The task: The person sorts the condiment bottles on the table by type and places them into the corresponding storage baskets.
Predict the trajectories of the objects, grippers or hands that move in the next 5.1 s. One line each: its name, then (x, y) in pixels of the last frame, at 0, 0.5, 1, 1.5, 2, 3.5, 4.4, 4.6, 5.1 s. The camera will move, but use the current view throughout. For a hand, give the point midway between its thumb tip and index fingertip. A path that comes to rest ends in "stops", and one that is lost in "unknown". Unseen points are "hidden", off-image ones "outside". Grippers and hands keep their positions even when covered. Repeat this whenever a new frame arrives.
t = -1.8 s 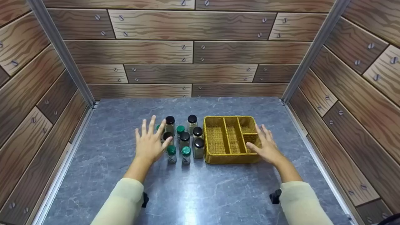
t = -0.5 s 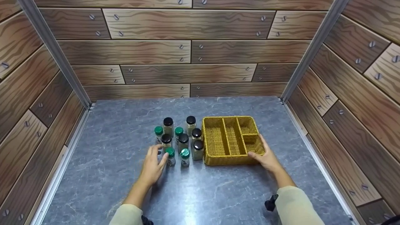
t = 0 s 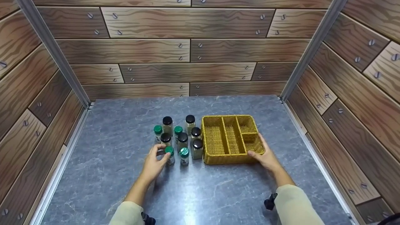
green-capped spice bottle: (170, 156) (170, 156) (171, 156) (171, 156) (171, 156) (187, 135) (216, 126) (220, 125) (224, 117)
left hand: (175, 151) (178, 151) (178, 151) (178, 152) (179, 152) (195, 132) (223, 123) (227, 122) (232, 115)

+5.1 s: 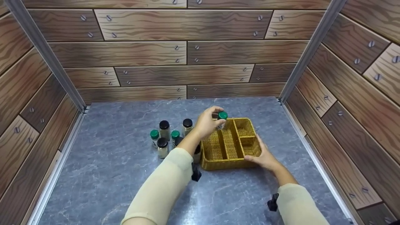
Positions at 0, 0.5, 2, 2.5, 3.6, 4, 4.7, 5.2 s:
green-capped spice bottle: (222, 121) (237, 122) (240, 126) stops
left hand: (230, 119) (244, 120) (246, 123) (245, 122) (241, 123) (230, 134) (197, 151) (182, 154)

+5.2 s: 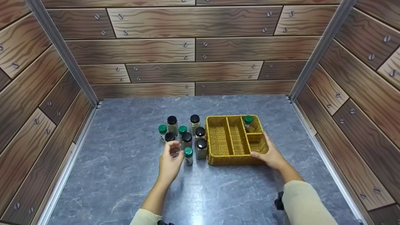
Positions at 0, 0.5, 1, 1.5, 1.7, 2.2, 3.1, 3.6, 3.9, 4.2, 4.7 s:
green-capped spice bottle: (189, 156) (189, 156) (189, 156) (189, 156) (189, 156) (188, 156) (192, 160) (202, 160) (206, 159) (211, 157) (220, 154)
left hand: (188, 149) (192, 151) (195, 152) (197, 154) (197, 154) (197, 154) (201, 158) (210, 157) (215, 156) (220, 153) (228, 151)

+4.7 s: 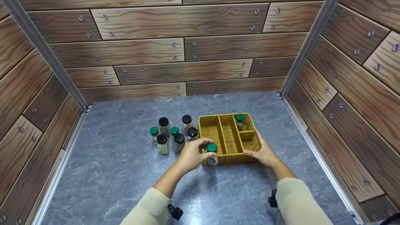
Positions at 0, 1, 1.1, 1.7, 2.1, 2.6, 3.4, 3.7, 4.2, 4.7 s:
green-capped spice bottle: (212, 154) (232, 145) (233, 143) (243, 135) (247, 135) (246, 137) stops
left hand: (221, 150) (241, 141) (242, 140) (251, 132) (255, 132) (253, 134) stops

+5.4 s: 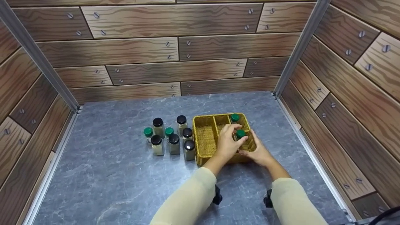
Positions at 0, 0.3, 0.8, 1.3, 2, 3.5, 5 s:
left hand: (249, 134) (245, 135) (227, 141) (206, 145) (198, 145) (198, 147) (200, 151)

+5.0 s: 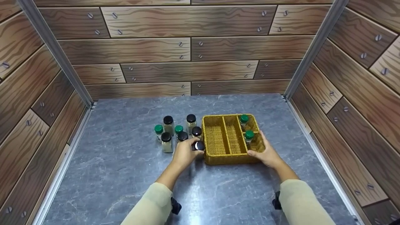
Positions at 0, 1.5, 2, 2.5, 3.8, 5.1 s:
black-capped square spice jar: (199, 151) (205, 137) (211, 129) (221, 125) (231, 125) (230, 124)
left hand: (208, 149) (214, 134) (220, 127) (230, 123) (240, 123) (238, 124)

